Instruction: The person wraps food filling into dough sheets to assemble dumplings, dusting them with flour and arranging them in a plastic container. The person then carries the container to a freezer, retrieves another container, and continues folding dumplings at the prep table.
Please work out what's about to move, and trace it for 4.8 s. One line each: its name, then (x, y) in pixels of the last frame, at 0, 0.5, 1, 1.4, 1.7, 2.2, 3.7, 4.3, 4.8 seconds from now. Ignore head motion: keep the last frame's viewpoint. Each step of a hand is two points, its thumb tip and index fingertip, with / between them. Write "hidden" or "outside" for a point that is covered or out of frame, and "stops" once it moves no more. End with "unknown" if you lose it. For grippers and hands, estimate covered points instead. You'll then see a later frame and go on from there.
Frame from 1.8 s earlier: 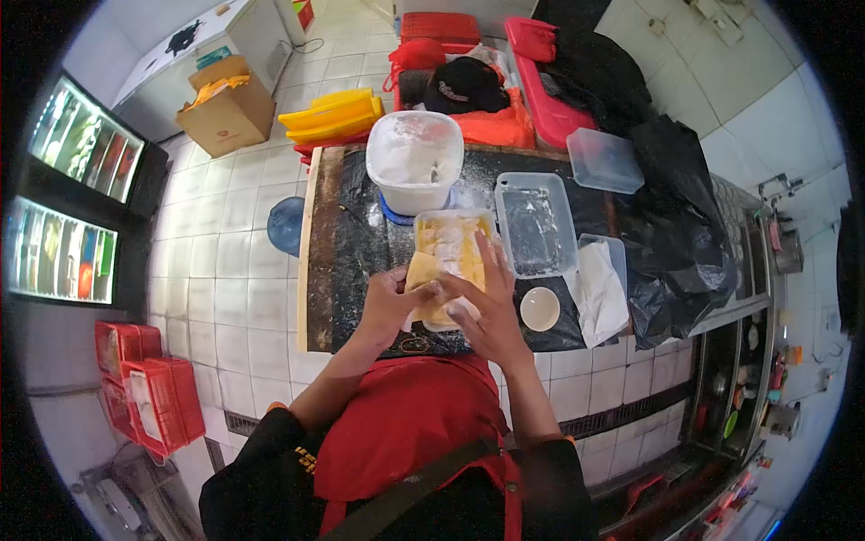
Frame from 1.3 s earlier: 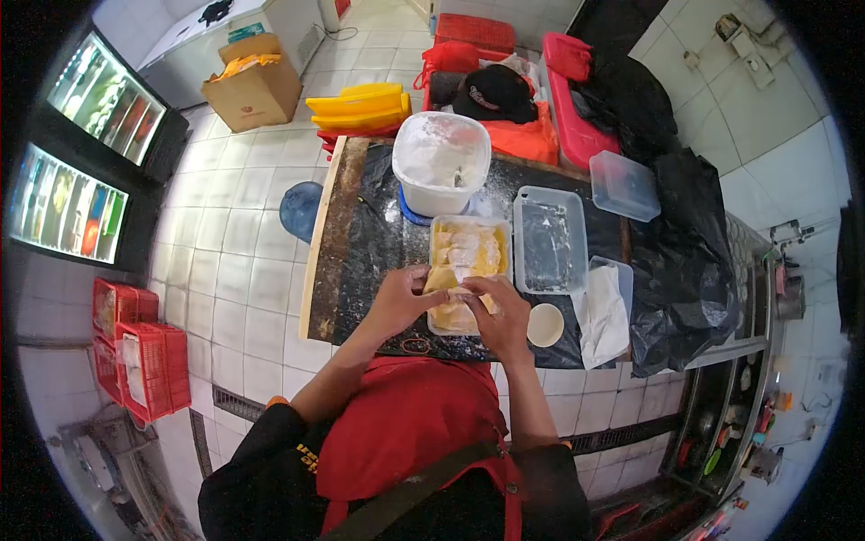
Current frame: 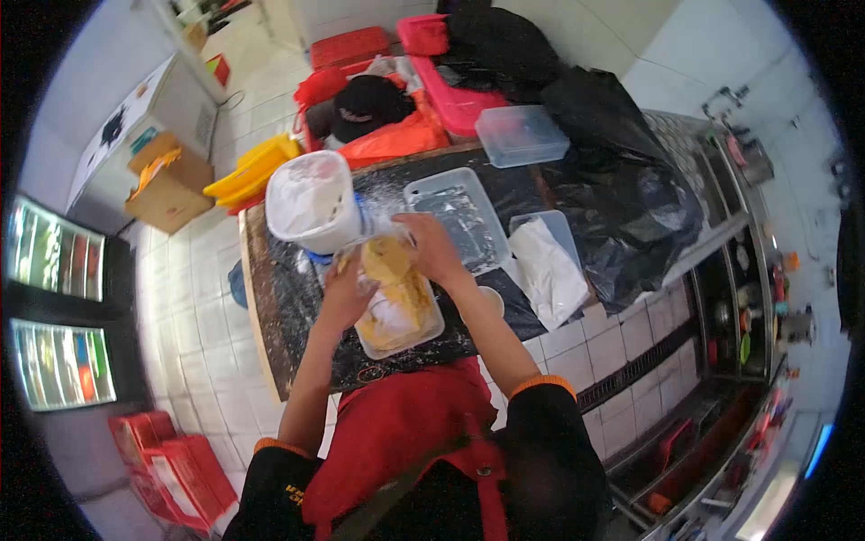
clear container of floured dumplings: (391, 293) (391, 293) (391, 293) (391, 293) (391, 293) (391, 293) (384, 294) (393, 302) (334, 331)
white paper sheet: (547, 272) (547, 273) (376, 287) (390, 293) (390, 289) (388, 290) hidden hidden hidden
translucent plastic lid: (549, 233) (549, 233) (549, 233) (549, 233) (548, 257) (544, 258) (368, 302) (374, 312) (302, 352)
left hand: (375, 286)/(358, 247) (306, 310)/(293, 289) (313, 308)/(295, 281) (397, 329)/(394, 267) (400, 325)/(390, 269) (373, 318)/(344, 291) (360, 331)/(343, 316) (370, 351)/(355, 339) (289, 368)/(273, 362)
right hand: (404, 237)/(397, 220) (566, 276)/(577, 266) (402, 298)/(410, 269) (431, 273)/(442, 249) (550, 261)/(581, 245) (548, 260)/(576, 248) (380, 246)/(370, 226) (378, 252)/(382, 241) (357, 291)/(353, 277)

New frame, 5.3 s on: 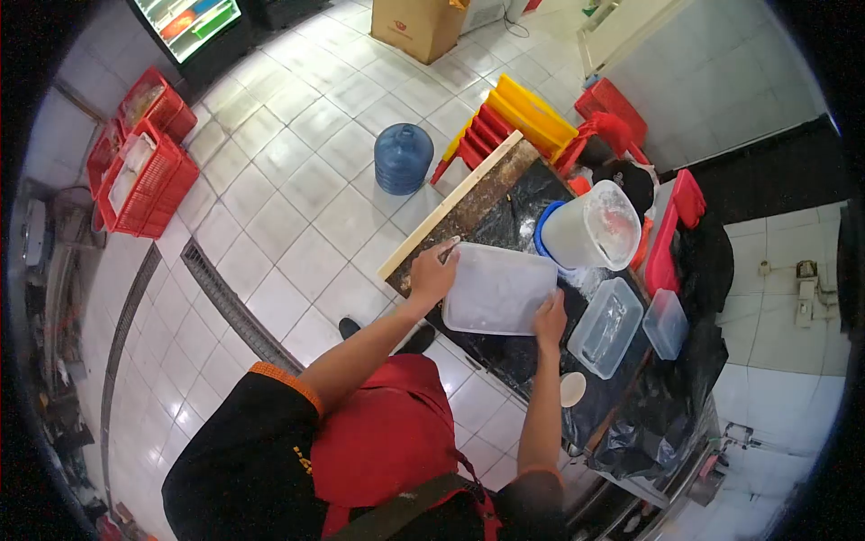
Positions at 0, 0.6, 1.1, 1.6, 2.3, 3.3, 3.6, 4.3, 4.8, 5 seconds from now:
clear container of floured dumplings: (499, 289) (495, 286) (500, 290) (504, 294) (469, 289) (248, 24) outside outside outside outside
translucent plastic lid: (500, 289) (492, 294) (497, 298) (502, 302) (474, 297) (231, 16) outside outside outside outside
left hand: (458, 251)/(454, 239) (475, 251)/(472, 245) unknown
right hand: (552, 295)/(553, 290) (541, 268)/(555, 255) unknown

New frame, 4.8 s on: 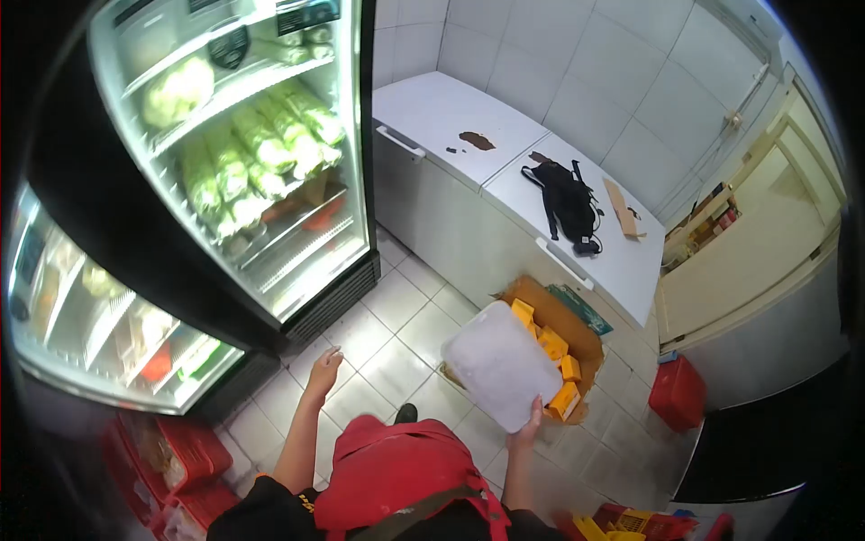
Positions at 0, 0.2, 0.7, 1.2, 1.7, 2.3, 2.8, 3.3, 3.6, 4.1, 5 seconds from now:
clear container of floured dumplings: (501, 365) (510, 297) (516, 226) (562, 205) (525, 165) (487, 182) (501, 206) (494, 190) stops
translucent plastic lid: (501, 365) (510, 296) (516, 222) (562, 201) (524, 162) (487, 179) (501, 203) (495, 188) stops
white chest freezer lid: (453, 122) (453, 122) (453, 122) (456, 119) (521, 65) (575, 124) stops
plastic container of yellow dough sheets: hidden hidden hidden hidden hidden hidden hidden hidden hidden (410, 170) (493, 130)
left hand: (341, 358)/(339, 348) (346, 281)/(347, 275) (412, 143)/(399, 144) (398, 123)/(380, 123) (468, 9)/(456, 3) (439, 98)/(440, 100) (443, 163)/(439, 166) (407, 186)/(408, 190) (398, 186)/(401, 188) (409, 176)/(411, 174) (478, 129)/(479, 135)
right hand: (540, 398)/(528, 384) (545, 322)/(535, 313) (538, 236)/(534, 238) (576, 214)/(577, 223) (544, 158)/(544, 170) (497, 174)/(493, 185) (511, 207)/(512, 212) (486, 197)/(493, 202) (485, 197)/(492, 202) (486, 185)/(492, 190) (509, 128)/(511, 140)

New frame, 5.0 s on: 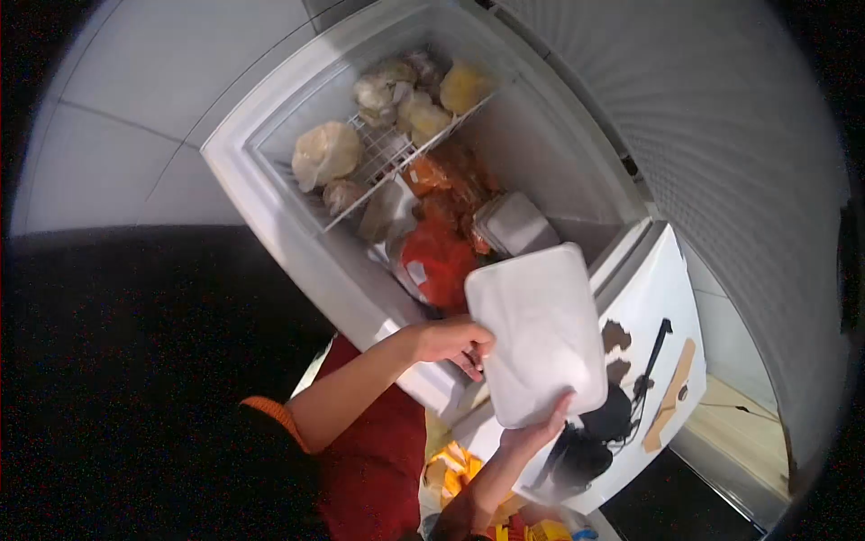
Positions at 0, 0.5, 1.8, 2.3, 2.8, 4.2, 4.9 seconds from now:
white chest freezer lid: (716, 149) (716, 149) hidden hidden hidden (679, 481) (481, 346)
plastic container of yellow dough sheets: (537, 335) (547, 466) hidden hidden hidden outside outside
frosted plastic lid: (538, 334) (551, 466) hidden hidden hidden outside outside
small white lidded container: (387, 211) (387, 211) (401, 208) (390, 203) (456, 171) (535, 437) hidden
left hand: (493, 347)/(491, 358) (382, 270)/(387, 243) (404, 216)/(393, 212) (383, 211)/(373, 202) (441, 168)/(443, 174) unknown
right hand: (568, 394)/(563, 373) (543, 514)/(544, 495) unknown

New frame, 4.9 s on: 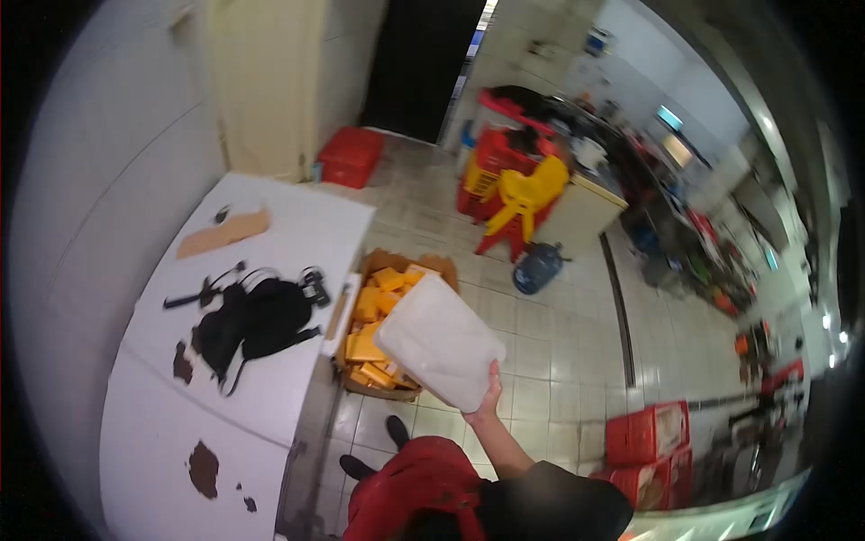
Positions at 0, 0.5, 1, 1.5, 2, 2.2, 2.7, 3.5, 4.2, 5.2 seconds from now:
plastic container of yellow dough sheets: (439, 342) (607, 369) (673, 340) (687, 325) (685, 269) (678, 254) (669, 223) (612, 147) (584, 147) (583, 153)
frosted plastic lid: (439, 342) (589, 371) (659, 345) (679, 333) (681, 278) (674, 263) (667, 232) (603, 151) (576, 150) (575, 156)
empty flour-dusted clear container: hidden hidden hidden hidden (592, 151) (592, 151) (592, 151) (589, 149) (611, 158) (603, 169)
left hand: (183, 477)/(183, 478) (344, 333)/(324, 330) (512, 292)/(499, 291) (646, 262)/(643, 261) (653, 235)/(650, 235) (646, 216)/(643, 214) (646, 190)/(644, 189) (597, 154)/(591, 151) (622, 164)/(620, 160) (623, 177)/(620, 174)
right hand: (498, 363)/(478, 349) (631, 397)/(621, 387) (689, 365)/(682, 361) (703, 338)/(696, 337) (700, 276)/(694, 276) (691, 260)/(685, 258) (680, 224)/(675, 229) (620, 147)/(614, 149) (593, 149)/(587, 148) (580, 144)/(572, 139)

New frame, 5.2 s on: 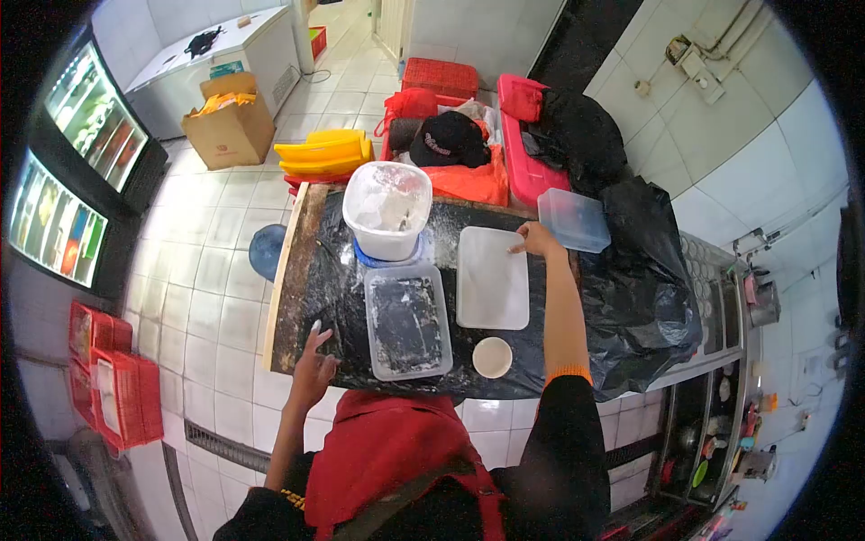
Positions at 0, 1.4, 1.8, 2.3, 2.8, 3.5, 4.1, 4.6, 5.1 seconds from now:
plastic container of yellow dough sheets: (492, 279) (487, 269) (479, 260) (489, 267) (482, 271) stops
frosted plastic lid: (493, 277) (554, 362) stops
yellow dough sheet: hidden hidden hidden hidden hidden (475, 277) (495, 255) (395, 306) (416, 305)
left hand: (331, 361)/(318, 324) (468, 263)/(486, 230) (496, 229)/(518, 222) (500, 250)/(515, 228) (312, 342)/(311, 326) (281, 324)/(282, 307) (419, 304)/(426, 290) (379, 315)/(390, 298) (399, 294)/(420, 288)
right hand: (508, 254)/(520, 233) (564, 407)/(566, 399) (571, 404)/(575, 398) (579, 350)/(587, 332) (505, 282)/(513, 265) (472, 291)/(481, 277) (504, 265)/(511, 250) (466, 274)/(473, 263) (487, 257)/(486, 252)

